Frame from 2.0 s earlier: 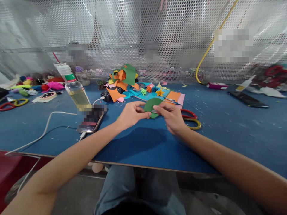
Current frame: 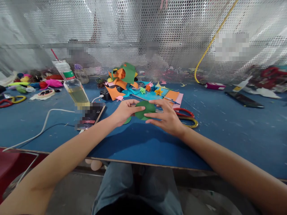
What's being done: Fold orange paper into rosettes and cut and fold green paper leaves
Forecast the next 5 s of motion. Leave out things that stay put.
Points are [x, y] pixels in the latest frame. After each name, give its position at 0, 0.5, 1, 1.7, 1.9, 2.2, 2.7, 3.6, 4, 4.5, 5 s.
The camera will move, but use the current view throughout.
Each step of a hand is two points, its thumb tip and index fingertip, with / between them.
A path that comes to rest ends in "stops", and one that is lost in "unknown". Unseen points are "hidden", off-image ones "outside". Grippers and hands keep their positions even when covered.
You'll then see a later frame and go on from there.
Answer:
green paper leaf: [144, 109] [151, 105] [149, 108] [148, 110] [148, 110] [148, 110] [148, 111] [144, 114] [143, 112] [146, 113] [150, 111]
left hand: [146, 108]/[141, 107] [151, 111]/[147, 106] [149, 110]/[147, 106] [148, 113]/[146, 107] [148, 113]/[146, 108] [147, 115]/[147, 110] [145, 113]/[147, 106] [144, 110]/[143, 111] [144, 111]/[143, 107] [148, 113]/[148, 109] [150, 115]/[150, 111]
right hand: [147, 120]/[144, 116] [154, 107]/[158, 109] [150, 110]/[158, 101] [149, 112]/[153, 104] [149, 111]/[153, 104] [149, 112]/[153, 104] [148, 112]/[150, 100] [146, 120]/[142, 110] [152, 115]/[147, 116] [149, 119]/[149, 119] [148, 113]/[152, 106]

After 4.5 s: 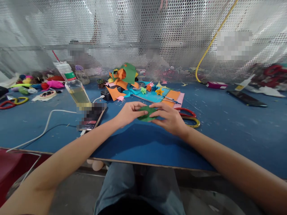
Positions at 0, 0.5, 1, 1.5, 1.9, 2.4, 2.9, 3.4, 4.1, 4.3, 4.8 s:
green paper leaf: [147, 113] [151, 111] [151, 111] [150, 108] [150, 107] [145, 103] [147, 106] [153, 106] [150, 112] stops
left hand: [149, 112]/[149, 109] [151, 115]/[151, 111] [151, 115]/[152, 111] [149, 110]/[152, 104] [150, 114]/[150, 111] [147, 110]/[147, 105] [149, 113]/[148, 107] [147, 106]/[148, 106] [146, 108]/[146, 111] [145, 110]/[142, 112] [144, 106]/[146, 107]
right hand: [150, 119]/[150, 119] [149, 113]/[154, 106] [149, 114]/[152, 108] [148, 113]/[147, 113] [148, 113]/[150, 115] [167, 94]/[166, 98] [155, 102]/[153, 106] [153, 107]/[154, 111] [149, 113]/[147, 114] [150, 110]/[148, 111] [150, 112]/[150, 103]

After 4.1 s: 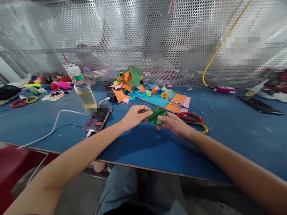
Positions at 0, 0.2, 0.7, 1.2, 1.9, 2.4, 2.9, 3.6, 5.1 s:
left hand: [154, 112]/[153, 114] [151, 113]/[149, 115] [151, 109]/[152, 110] [150, 110]/[152, 108] [153, 116]/[155, 109] [153, 117]/[156, 109] [153, 116]/[156, 109] [150, 112]/[158, 107] [157, 117]/[161, 111]
right hand: [156, 116]/[154, 117] [157, 114]/[155, 114] [157, 115]/[157, 106] [157, 116]/[157, 110] [158, 115]/[164, 105] [159, 115]/[160, 107] [158, 117]/[159, 106] [158, 117]/[158, 110] [158, 113]/[161, 109]

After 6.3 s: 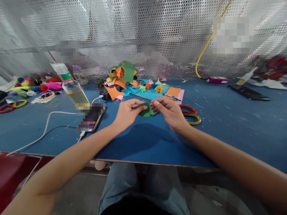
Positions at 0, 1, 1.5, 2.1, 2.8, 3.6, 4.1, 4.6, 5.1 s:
green paper leaf: [145, 110] [147, 113] [147, 113] [149, 112] [148, 110] [152, 105] [152, 112] stops
left hand: [148, 107]/[148, 106] [149, 108]/[148, 107] [148, 108]/[149, 109] [147, 110]/[150, 112] [146, 107]/[146, 105] [149, 108]/[152, 104] [148, 112]/[151, 114] [151, 115]/[151, 115] [150, 116]/[150, 116]
right hand: [153, 102]/[151, 104] [149, 110]/[146, 112] [149, 110]/[148, 113] [149, 113]/[147, 109] [151, 114]/[146, 105] [154, 104]/[156, 103] [155, 111]/[154, 110] [155, 111]/[153, 110] [156, 112]/[152, 112]

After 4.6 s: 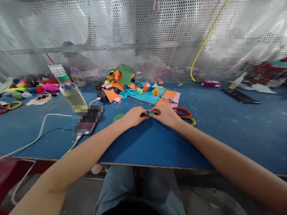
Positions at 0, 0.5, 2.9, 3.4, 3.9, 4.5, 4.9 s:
green paper leaf: [150, 114] [149, 115] hidden hidden hidden [148, 125] [148, 125]
green paper leaf: [118, 118] [118, 118] [118, 118] [118, 118] [122, 119] [125, 118] [126, 120]
left hand: [148, 118]/[148, 117] [148, 119]/[147, 118] [148, 120]/[145, 120] [149, 120]/[147, 119] [120, 128]/[121, 114] [123, 126]/[124, 113] [122, 125]/[124, 117]

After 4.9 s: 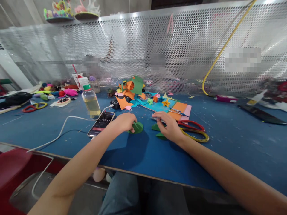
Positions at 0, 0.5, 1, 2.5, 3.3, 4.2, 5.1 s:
green paper leaf: [138, 127] [140, 129] [149, 123] [152, 114] [156, 116] [158, 116] [156, 115]
left hand: [134, 132]/[136, 125] [139, 137]/[139, 124] [148, 128]/[148, 121] [159, 121]/[154, 115] [155, 119]/[153, 116] [159, 120]/[154, 113] [154, 111]/[153, 117]
right hand: [158, 120]/[151, 118] [157, 121]/[151, 118] [153, 121]/[152, 114] [154, 118]/[155, 116] [153, 120]/[154, 119] [153, 117]/[153, 120] [159, 114]/[158, 118]

